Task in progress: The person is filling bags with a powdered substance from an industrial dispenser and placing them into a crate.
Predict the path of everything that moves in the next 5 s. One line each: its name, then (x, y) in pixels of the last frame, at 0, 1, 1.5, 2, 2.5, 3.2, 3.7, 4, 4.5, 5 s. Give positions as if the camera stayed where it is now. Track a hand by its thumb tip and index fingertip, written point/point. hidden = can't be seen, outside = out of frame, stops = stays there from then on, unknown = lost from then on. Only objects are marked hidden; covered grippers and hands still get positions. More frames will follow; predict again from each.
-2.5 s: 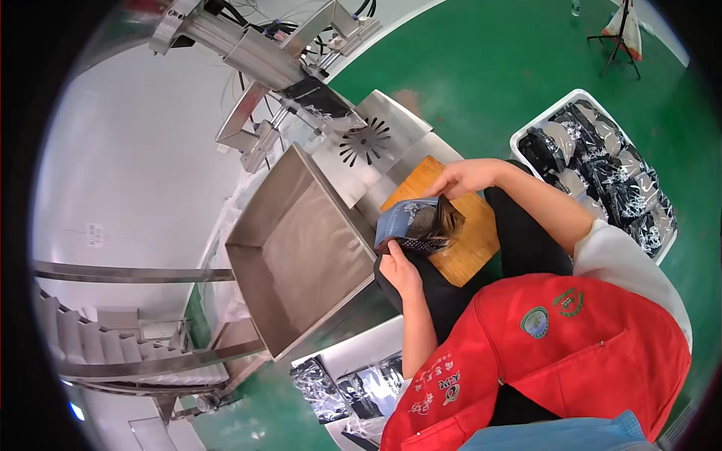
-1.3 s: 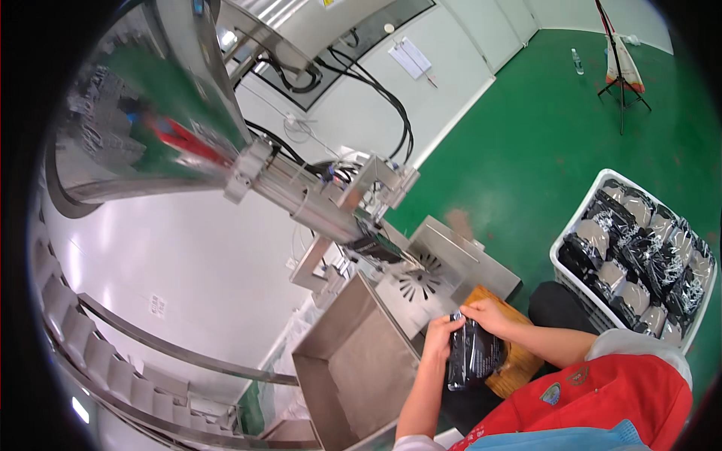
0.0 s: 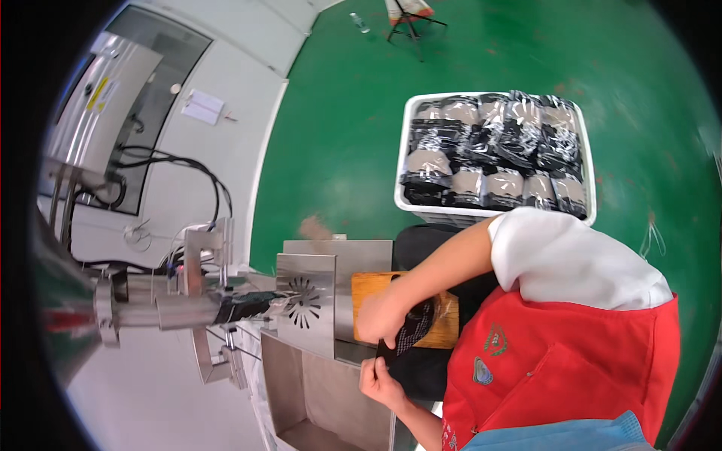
black and blue powder pouch: (415, 325) (456, 145) (472, 147) (455, 165) (469, 167) stops
black and blue powder pouch: hidden hidden hidden hidden hidden hidden hidden hidden (487, 436) (462, 434)
left hand: (382, 358)/(384, 362) (377, 182)/(375, 175) (354, 375)/(353, 372) (361, 362)/(362, 357) (370, 350)/(371, 347) (370, 360)/(372, 357) (388, 418)/(390, 415) (445, 426)/(436, 431) (498, 405)/(494, 418) (449, 431)/(460, 433)
right hand: (399, 346)/(388, 336) (458, 94)/(458, 95) (452, 158)/(456, 146) (425, 188)/(420, 170) (476, 196)/(469, 181) (471, 151)/(470, 134) (461, 167)/(467, 147) (463, 180)/(457, 164) (390, 215)/(380, 213) (435, 375)/(431, 378)

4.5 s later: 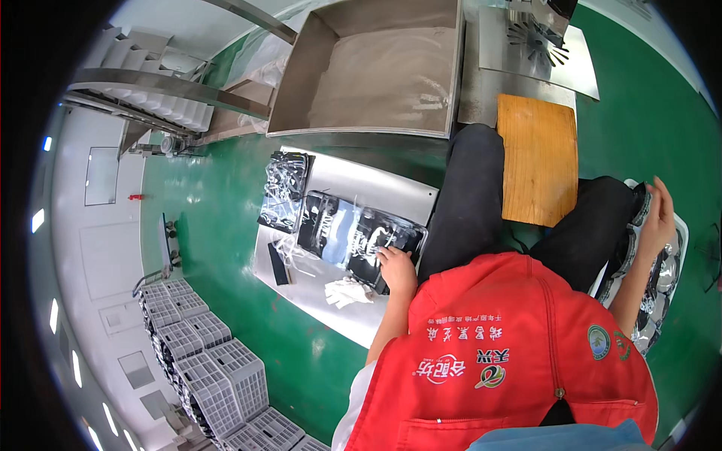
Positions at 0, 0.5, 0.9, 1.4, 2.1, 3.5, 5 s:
black and blue powder pouch: (544, 17) (544, 17) (544, 17) (544, 17) (544, 17) (544, 17) (572, 47)
black and blue powder pouch: (367, 242) (397, 225) (502, 86) (524, 89) (559, 93) (582, 114) (619, 185)
left hand: (408, 253)/(390, 249) (404, 209)/(398, 221) (581, 136)/(566, 135) (564, 115)/(551, 121) (563, 135)/(575, 118) (526, 73)/(529, 84) (573, 110)/(549, 64)
right hand: (659, 193)/(659, 180) (513, 203)/(504, 196) (571, 164)/(582, 143) (579, 122)/(582, 132) (539, 130)/(544, 120) (628, 150)/(632, 145) (586, 94)/(601, 110)

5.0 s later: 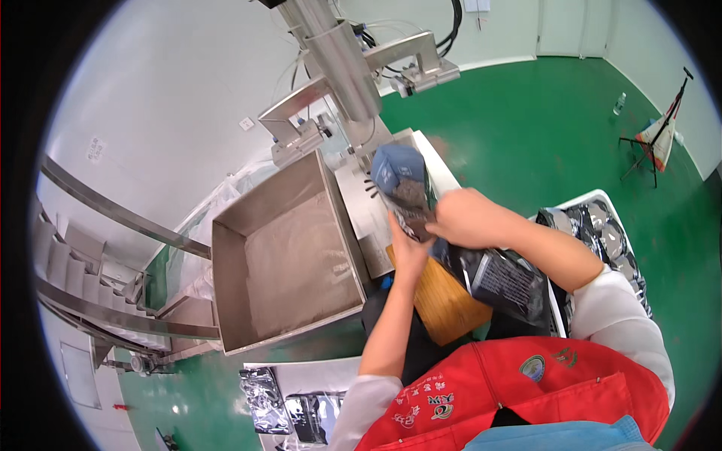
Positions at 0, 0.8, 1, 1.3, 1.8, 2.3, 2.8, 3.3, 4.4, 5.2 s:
black and blue powder pouch: (404, 192) (451, 264) (451, 264) (451, 264) (451, 264) (451, 264) (440, 268) (445, 272) (433, 265) (446, 275)
black and blue powder pouch: (499, 282) (492, 174) (438, 179) (401, 156) (374, 129) stops
left hand: (439, 234)/(400, 207) (403, 222)/(397, 203) (408, 169)/(411, 161) (365, 141)/(366, 143) (357, 141)/(352, 128) (332, 184)/(333, 185) (436, 290)/(430, 284) (414, 279)/(411, 283) (402, 275)/(402, 270) (411, 257)/(422, 262)
right hand: (433, 231)/(454, 227) (453, 174)/(434, 164) (398, 118)/(382, 108) (398, 103)/(388, 95) (390, 130)/(401, 133) (394, 145)/(394, 148) (477, 274)/(460, 254) (437, 246)/(432, 235) (453, 256)/(452, 253) (439, 227)/(444, 248)

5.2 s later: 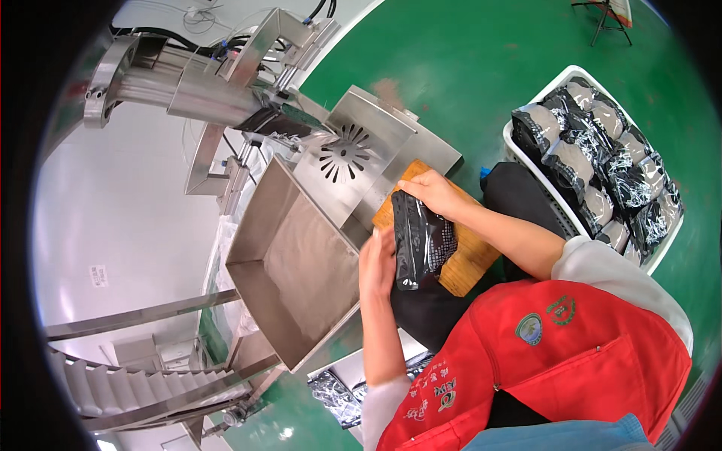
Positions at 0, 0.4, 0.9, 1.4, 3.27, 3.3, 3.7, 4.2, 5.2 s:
black and blue powder pouch: hidden hidden hidden hidden (418, 386) (418, 386) (420, 390) (347, 296) (335, 255)
left hand: (384, 231)/(399, 229) (403, 195)/(406, 197) (415, 264)/(417, 269) (397, 277)/(397, 278) (450, 371)/(435, 373) (451, 372)/(437, 374) (430, 394)/(433, 394) (392, 276)/(386, 285) (364, 224)/(368, 232)
right hand: (402, 185)/(419, 202) (399, 185)/(414, 197) (402, 181)/(410, 191) (419, 196)/(418, 182) (556, 122)/(547, 110) (543, 117)/(532, 106) (441, 266)/(427, 273) (410, 287)/(367, 275) (377, 224)/(369, 217)

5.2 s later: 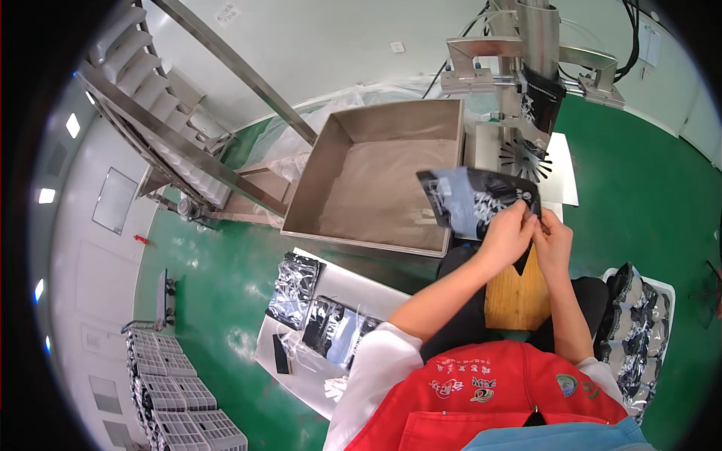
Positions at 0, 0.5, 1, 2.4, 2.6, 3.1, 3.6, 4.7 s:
black and blue powder pouch: (538, 107) (538, 107) (538, 107) (538, 107) (538, 107) (538, 107) (538, 107) (534, 261)
black and blue powder pouch: (476, 203) (475, 215) (526, 183) (552, 268) (526, 237) (564, 215) (527, 271) (580, 338)
left hand: (535, 214)/(525, 220) (526, 232)/(523, 230) (538, 226)/(541, 201) (532, 194)/(521, 206) (476, 170)/(482, 182) (506, 202)/(499, 213) (483, 134)/(487, 136) (527, 294)/(524, 269)
right hand: (532, 223)/(532, 213) (534, 228)/(531, 229) (541, 252)/(540, 238) (536, 277)/(530, 264) (573, 282)/(565, 270) (594, 227)/(600, 227) (543, 233)/(546, 242) (544, 297)/(555, 295)

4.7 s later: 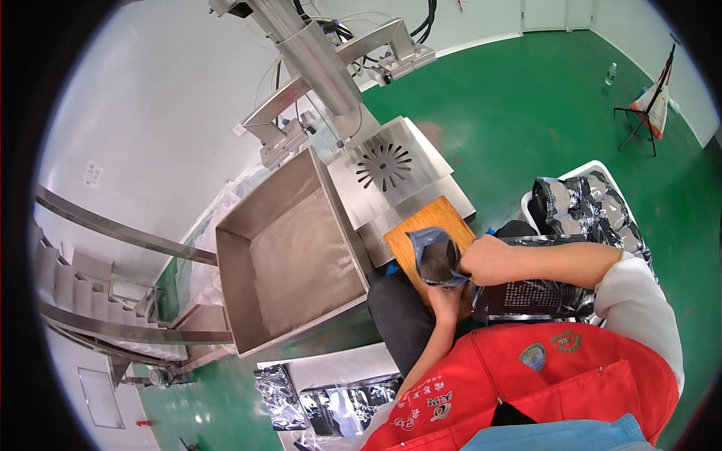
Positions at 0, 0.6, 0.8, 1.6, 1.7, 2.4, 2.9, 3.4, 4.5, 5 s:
black and blue powder pouch: (438, 259) (441, 258) (441, 258) (441, 258) (441, 258) (441, 258) (421, 255) (429, 250) (434, 249) (439, 245)
black and blue powder pouch: (530, 288) (447, 175) (418, 149) (367, 123) stops
left hand: (462, 281)/(444, 263) (401, 161)/(398, 139) (378, 148)/(375, 149) (336, 158)/(329, 156) (325, 150)/(324, 147) (468, 301)/(436, 267) (408, 271)/(409, 267) (386, 263)/(394, 260) (433, 219)/(434, 222) (419, 271)/(420, 279)
right hand: (469, 281)/(479, 271) (387, 120)/(369, 108) (400, 82)/(392, 85) (380, 126)/(390, 126) (374, 126)/(386, 127) (464, 240)/(448, 221) (445, 242)/(439, 236) (448, 219)/(448, 224) (431, 213)/(436, 223) (433, 205)/(435, 215)

